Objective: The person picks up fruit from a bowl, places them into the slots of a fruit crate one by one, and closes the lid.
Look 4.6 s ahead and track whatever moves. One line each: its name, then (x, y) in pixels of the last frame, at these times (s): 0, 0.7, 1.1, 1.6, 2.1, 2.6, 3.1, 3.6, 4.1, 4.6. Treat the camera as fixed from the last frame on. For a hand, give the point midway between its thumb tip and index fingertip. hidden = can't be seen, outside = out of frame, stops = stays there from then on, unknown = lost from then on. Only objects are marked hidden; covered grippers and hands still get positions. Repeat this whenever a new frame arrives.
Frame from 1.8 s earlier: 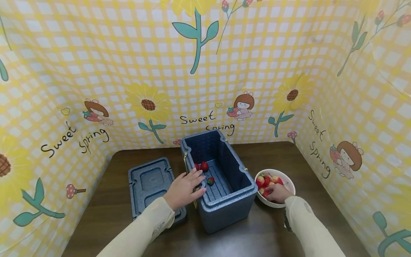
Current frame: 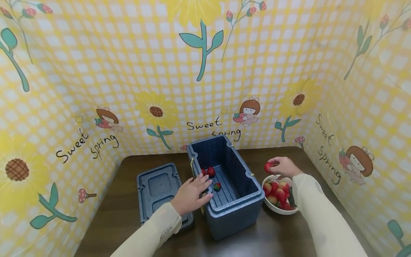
red strawberry: (268, 167) (265, 163) (259, 156) (247, 153) (240, 146) (229, 145) (221, 148) (210, 152) (208, 155) (207, 160)
right hand: (261, 167) (257, 162) (251, 156) (239, 153) (232, 146) (222, 145) (214, 147) (204, 151) (201, 154) (201, 159)

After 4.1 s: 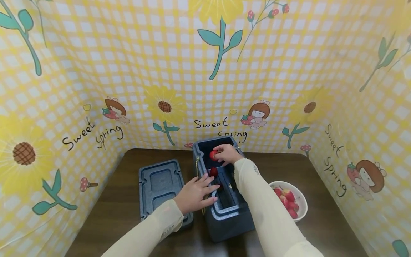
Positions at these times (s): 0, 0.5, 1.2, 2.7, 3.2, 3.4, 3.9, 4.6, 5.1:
red strawberry: (214, 155) (213, 160) (211, 164) (210, 172) stops
right hand: (207, 153) (206, 158) (204, 162) (223, 147) (240, 149) (243, 154) (258, 165) (279, 179) (281, 190)

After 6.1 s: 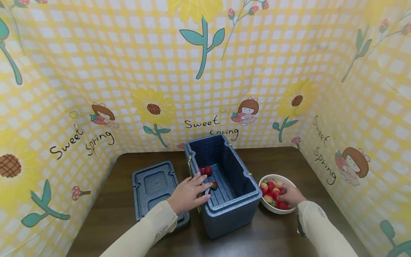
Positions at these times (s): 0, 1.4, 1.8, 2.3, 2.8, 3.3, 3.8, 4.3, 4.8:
red and yellow fruit bunch: (276, 193) (273, 192) (274, 191) (277, 186) (272, 176) (262, 162) (255, 154) (245, 152) (237, 149)
right hand: (270, 192) (265, 193) (265, 193) (268, 187) (263, 177) (253, 163) (245, 154) (236, 151) (228, 149)

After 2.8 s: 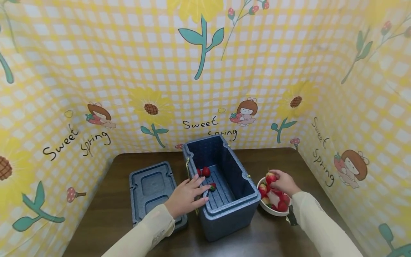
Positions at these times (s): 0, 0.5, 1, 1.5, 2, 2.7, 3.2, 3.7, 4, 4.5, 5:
red and yellow fruit bunch: (271, 178) (261, 164) (254, 156) (244, 153) (236, 151) (222, 150) (214, 151) (216, 153) (213, 154) (210, 156) (209, 160)
right hand: (262, 178) (252, 165) (244, 156) (234, 153) (226, 150) (214, 150) (206, 151) (207, 153) (204, 153) (202, 156) (201, 160)

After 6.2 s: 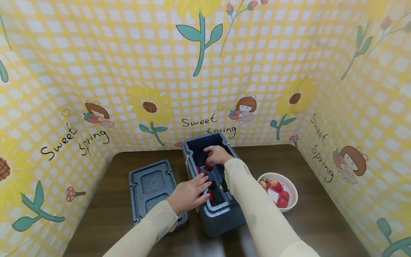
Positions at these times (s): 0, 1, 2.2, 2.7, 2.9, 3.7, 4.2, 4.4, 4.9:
small yellow and red fruit bunch: hidden (267, 185) (267, 185) (263, 184) (262, 185) (262, 185) (263, 181) (264, 176) (270, 162)
right hand: (199, 156) (245, 154) (260, 182) (254, 186) (252, 186) (250, 186) (253, 182) (254, 175) (258, 161)

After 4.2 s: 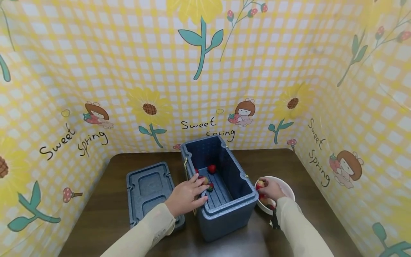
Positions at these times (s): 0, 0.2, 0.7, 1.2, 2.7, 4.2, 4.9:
small yellow and red fruit bunch: (261, 185) (262, 179) (267, 166) (258, 152) (218, 143) (205, 162) (206, 160)
right hand: (250, 185) (252, 178) (256, 165) (248, 151) (209, 143) (196, 162) (197, 159)

